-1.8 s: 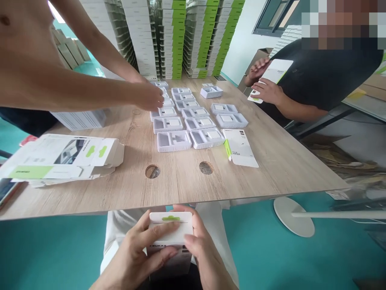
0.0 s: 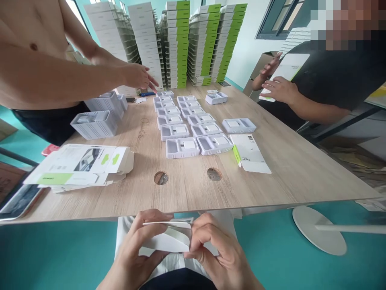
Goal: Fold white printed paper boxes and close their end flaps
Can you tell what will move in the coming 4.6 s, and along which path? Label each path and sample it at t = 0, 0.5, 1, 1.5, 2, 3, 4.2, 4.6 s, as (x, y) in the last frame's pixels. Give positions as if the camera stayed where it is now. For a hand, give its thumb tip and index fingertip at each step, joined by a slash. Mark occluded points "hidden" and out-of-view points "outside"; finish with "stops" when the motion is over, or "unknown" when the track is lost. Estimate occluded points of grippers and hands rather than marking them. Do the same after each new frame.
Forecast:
white printed paper box with green hang tab: (168, 238) (168, 246) (178, 259) (176, 258) (179, 253) (184, 263) (175, 289) (172, 286)
left hand: (165, 243)/(166, 230) (156, 241)/(157, 229) unknown
right hand: (186, 244)/(192, 252) (186, 245)/(193, 256) (182, 272)/(183, 281) (201, 240)/(208, 257) (178, 260)/(176, 244) (204, 248)/(198, 266) (209, 273)/(199, 283) (211, 284)/(202, 289)

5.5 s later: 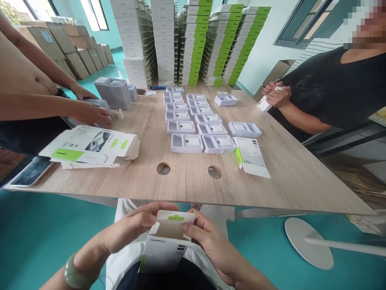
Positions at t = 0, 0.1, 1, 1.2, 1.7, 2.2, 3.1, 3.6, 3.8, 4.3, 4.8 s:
white printed paper box with green hang tab: (167, 242) (166, 240) (162, 235) (164, 235) (171, 187) (176, 163) (177, 158) (177, 157) (181, 157) (176, 158) (176, 156)
left hand: (161, 219)/(177, 211) (155, 226)/(174, 216) (143, 209)/(147, 199) (152, 213)/(158, 209) (136, 174)/(155, 176) (158, 156)/(160, 161) (168, 148)/(159, 155) (166, 151)/(158, 153) (161, 151)/(170, 152) (158, 150)/(162, 156) (160, 152)/(164, 155)
right hand: (179, 222)/(181, 225) (178, 222)/(177, 223) (178, 216)/(168, 203) (179, 218)/(171, 207) (188, 191)/(182, 174) (194, 161)/(186, 157) (192, 154)/(191, 161) (188, 152)/(190, 155) (192, 150)/(195, 152) (192, 153)/(193, 154) (182, 158)/(177, 152)

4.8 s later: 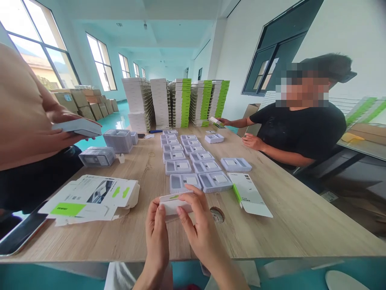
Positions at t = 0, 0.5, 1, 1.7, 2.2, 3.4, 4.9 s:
white printed paper box with green hang tab: (176, 205) (177, 207) (181, 215) (183, 215) (182, 214) (170, 217) (244, 188)
left hand: (161, 202)/(165, 203) (166, 203)/(168, 205) (181, 221)/(176, 209) (181, 217)/(175, 211) (167, 206)/(173, 210) (156, 199)/(161, 206) (131, 224)/(130, 220)
right hand: (182, 207)/(176, 201) (187, 204)/(190, 191) (186, 213)/(184, 212) (187, 207)/(195, 207) (187, 205)/(184, 202) (181, 218)/(177, 209) (238, 201)/(248, 191)

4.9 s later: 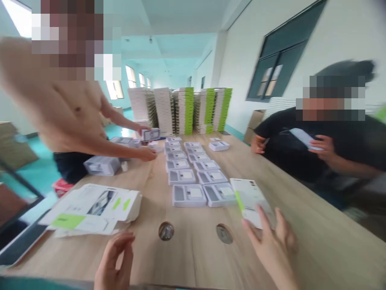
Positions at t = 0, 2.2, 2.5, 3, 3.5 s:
white printed paper box with green hang tab: (92, 209) (179, 277) (183, 275) (182, 257) (182, 252)
left hand: (129, 240)/(129, 236) outside/(178, 257) outside/(190, 257) (186, 252)/(189, 242) (172, 230)/(162, 217)
right hand: (246, 217)/(256, 205) (194, 259)/(197, 238) (195, 259)/(196, 237) (197, 233)/(180, 233) (195, 232)/(182, 233)

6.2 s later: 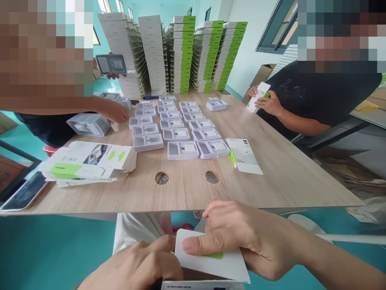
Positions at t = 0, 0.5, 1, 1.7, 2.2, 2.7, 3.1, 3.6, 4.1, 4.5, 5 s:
white printed paper box with green hang tab: (208, 267) (195, 264) (186, 251) (170, 248) (166, 253) (168, 246) (175, 240) (177, 242) (175, 242) (175, 242) (179, 240)
right hand: (218, 248)/(183, 251) (212, 244)/(176, 240) (213, 246)/(170, 217) (195, 223)/(194, 238) (194, 236)/(198, 247) (183, 239)/(188, 210) (188, 223)/(186, 213) (188, 227)/(184, 219) (190, 230)/(181, 223) (187, 224)/(180, 224) (196, 216)/(188, 219)

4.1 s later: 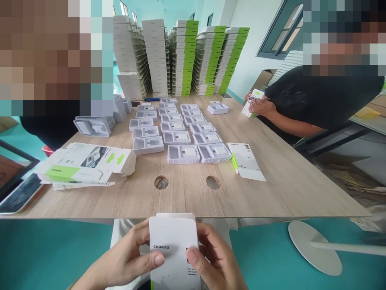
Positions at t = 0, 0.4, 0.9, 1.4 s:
left hand: (166, 251)/(171, 253) (157, 228)/(166, 226) (159, 222)/(157, 212) (168, 232)/(169, 224)
right hand: (191, 242)/(180, 232) (187, 234)/(179, 234) (196, 226)/(188, 228) (192, 242)/(189, 228)

